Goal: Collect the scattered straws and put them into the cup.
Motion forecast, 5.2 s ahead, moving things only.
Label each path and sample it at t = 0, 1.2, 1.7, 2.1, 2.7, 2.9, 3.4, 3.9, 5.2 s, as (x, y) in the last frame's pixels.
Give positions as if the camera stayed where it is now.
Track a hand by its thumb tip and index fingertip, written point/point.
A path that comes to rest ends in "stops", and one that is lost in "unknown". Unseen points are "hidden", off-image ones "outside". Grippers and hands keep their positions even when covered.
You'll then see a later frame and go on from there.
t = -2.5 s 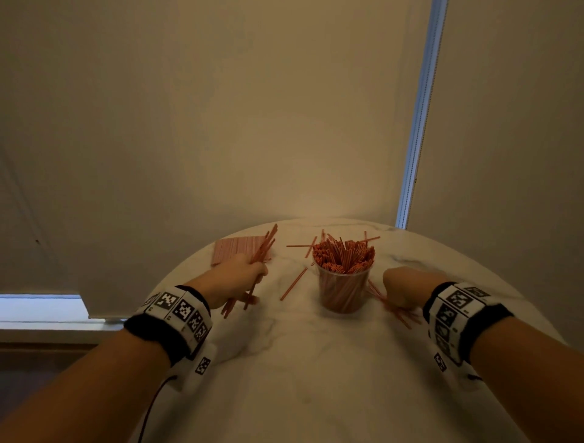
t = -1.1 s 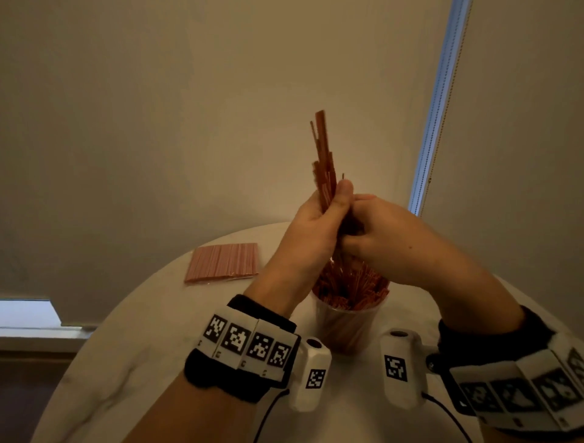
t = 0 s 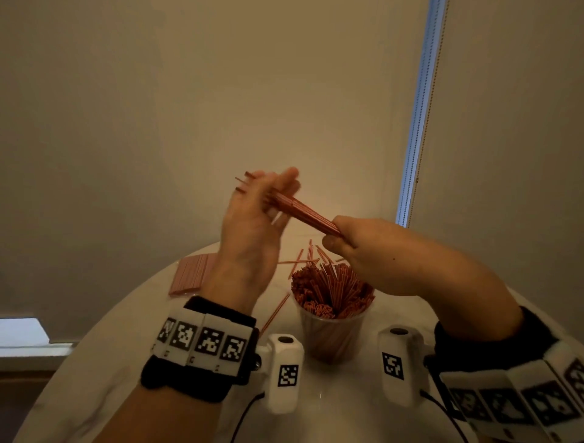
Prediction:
bunch of red straws: (301, 211) (315, 226) (353, 211) (339, 255) (339, 272) (337, 276) hidden hidden hidden
left hand: (275, 176)/(271, 176) (299, 195)/(298, 231) (313, 194)/(322, 215) (334, 323)/(329, 260) (337, 314)/(339, 269) (338, 315)/(331, 264) (333, 314)/(331, 264) (332, 308)/(334, 277) (287, 257)/(276, 254)
right hand: (321, 235)/(331, 249) (308, 227)/(334, 218) (343, 184)/(347, 215) (315, 248)/(325, 244) (318, 262)/(326, 257) (329, 241)/(333, 234) (306, 255)/(296, 239) (314, 265)/(301, 263) (357, 243)/(374, 251)

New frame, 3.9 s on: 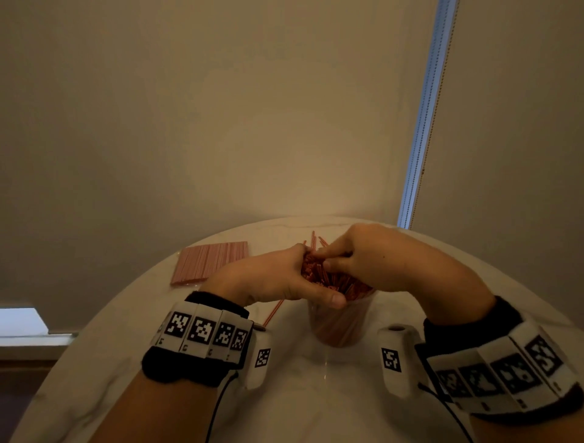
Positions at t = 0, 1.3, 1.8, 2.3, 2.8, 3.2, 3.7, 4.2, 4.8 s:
small bunch of red straws: (315, 246) (315, 246) (322, 244) (324, 248) (255, 287) (249, 277) (321, 248) (333, 242) (357, 182)
left hand: (340, 300)/(341, 268) (291, 248)/(279, 245) (325, 260)/(305, 257) (294, 260)/(290, 264) (263, 291)/(255, 302) (258, 258)/(264, 279) (322, 203)/(335, 230) (344, 225)/(360, 243) (361, 185)/(341, 176)
right hand: (321, 256)/(308, 254) (361, 234)/(379, 243) (323, 248)/(345, 248) (356, 253)/(356, 259) (391, 316)/(400, 311) (417, 295)/(417, 293) (328, 246)/(324, 247) (323, 199)/(317, 203) (338, 161)/(344, 157)

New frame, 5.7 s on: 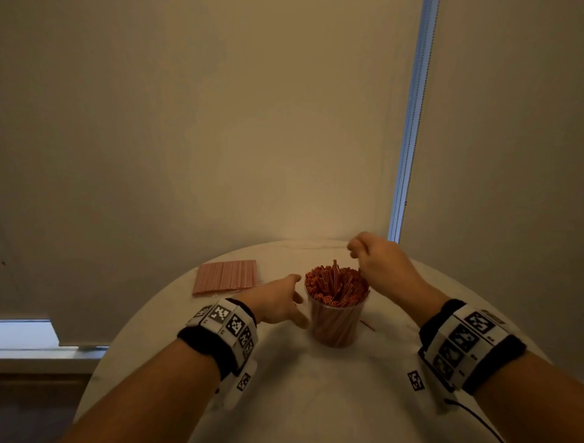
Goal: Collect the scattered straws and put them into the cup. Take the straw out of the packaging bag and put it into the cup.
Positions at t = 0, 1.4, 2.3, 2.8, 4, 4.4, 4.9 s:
single red straw: (365, 323) (363, 250) hidden hidden hidden hidden hidden
clear plastic bag of red straws: (225, 278) (225, 278) (225, 278) (225, 278) (225, 278) (241, 277) (255, 309)
left hand: (311, 323)/(302, 276) (312, 285)/(312, 283) (336, 319)/(328, 274) (340, 318)/(323, 278) (286, 297)/(274, 280) (236, 295)/(235, 280) (241, 305)/(238, 310)
right hand: (355, 238)/(349, 250) (366, 238)/(368, 241) (329, 263)/(317, 259) (322, 270)/(322, 270) (315, 276)/(313, 268) (278, 308)/(289, 321) (272, 344)/(287, 290)

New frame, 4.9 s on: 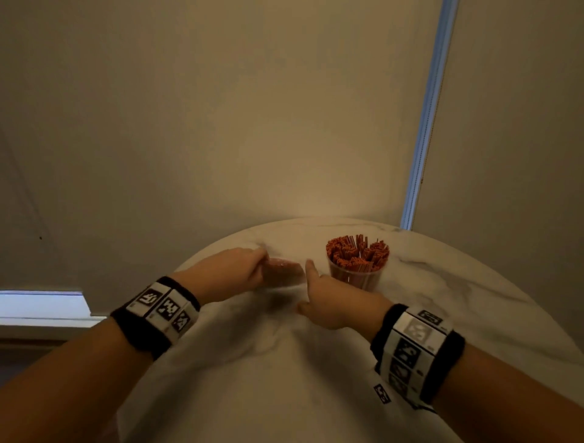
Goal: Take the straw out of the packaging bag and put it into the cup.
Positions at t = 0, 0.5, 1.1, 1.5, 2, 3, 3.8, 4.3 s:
clear plastic bag of red straws: (276, 273) (280, 323) (286, 349) (289, 350) (287, 349) (271, 324) (257, 302) (290, 286)
thick bundle of red straws: hidden hidden hidden hidden hidden (309, 324) (308, 306) (304, 250)
left hand: (265, 268)/(262, 272) (297, 277)/(276, 282) (293, 322)/(301, 302) (292, 322)/(299, 302) (289, 322)/(284, 299) (264, 283)/(259, 291) (241, 262)/(235, 265) (301, 212)/(312, 232)
right hand: (294, 302)/(307, 256) (306, 297)/(316, 286) (318, 323)/(323, 321) (321, 314)/(317, 306) (323, 329)/(330, 333) (325, 333)/(326, 325) (325, 318)/(329, 323) (306, 268)/(304, 252)

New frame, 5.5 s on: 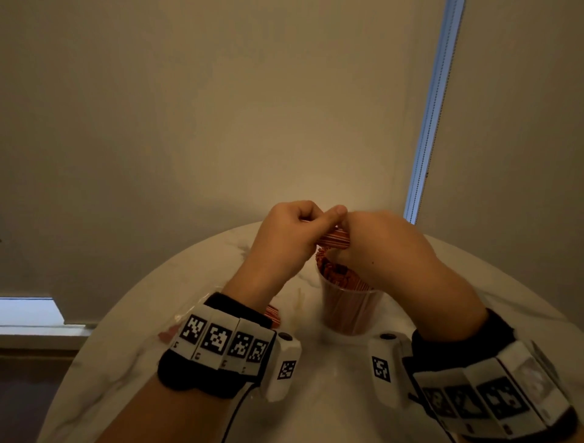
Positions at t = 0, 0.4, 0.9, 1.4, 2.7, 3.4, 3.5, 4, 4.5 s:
thick bundle of red straws: (335, 237) (328, 232) (324, 225) (362, 205) (360, 245) (358, 245) (357, 245) (359, 255) (366, 252)
left hand: (343, 205)/(328, 235) (329, 200)/(328, 225) (313, 195)/(314, 221) (321, 193)/(334, 217) (368, 294)/(344, 252) (369, 294)/(343, 253) (369, 294)/(344, 252) (371, 294)/(346, 256) (372, 290)/(347, 256)
right hand: (328, 248)/(336, 235) (317, 232)/(341, 230) (325, 189)/(347, 222) (365, 167)/(358, 197) (340, 227)/(358, 238) (336, 230)/(348, 237) (335, 230)/(348, 238) (342, 230)/(348, 232) (364, 208)/(355, 206)

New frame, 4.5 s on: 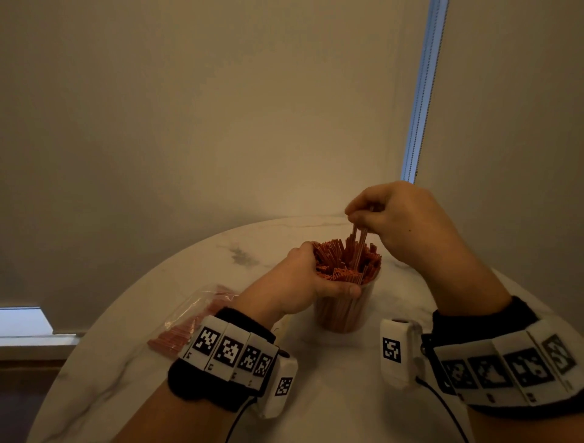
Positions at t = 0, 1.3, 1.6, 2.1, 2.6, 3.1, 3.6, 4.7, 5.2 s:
clear plastic bag of red straws: (192, 320) (192, 320) (192, 320) (192, 320) (192, 320) (192, 320) (174, 342) (194, 334) hidden
bundle of red straws: hidden hidden hidden hidden hidden hidden (242, 316) (247, 311) (264, 313)
left hand: (363, 291)/(338, 257) (355, 287)/(319, 245) (357, 291)/(316, 245) (355, 291)/(319, 247) (351, 255)/(321, 236) (211, 321)/(215, 304) (214, 336)/(211, 314) (233, 325)/(219, 292) unknown
right hand: (352, 209)/(343, 207) (331, 226)/(330, 241) (347, 268)/(346, 258) (329, 251)/(323, 248) (337, 226)/(336, 231) (262, 304)/(250, 312) (257, 305)/(261, 308) (267, 319)/(270, 315) (279, 321)/(295, 335)

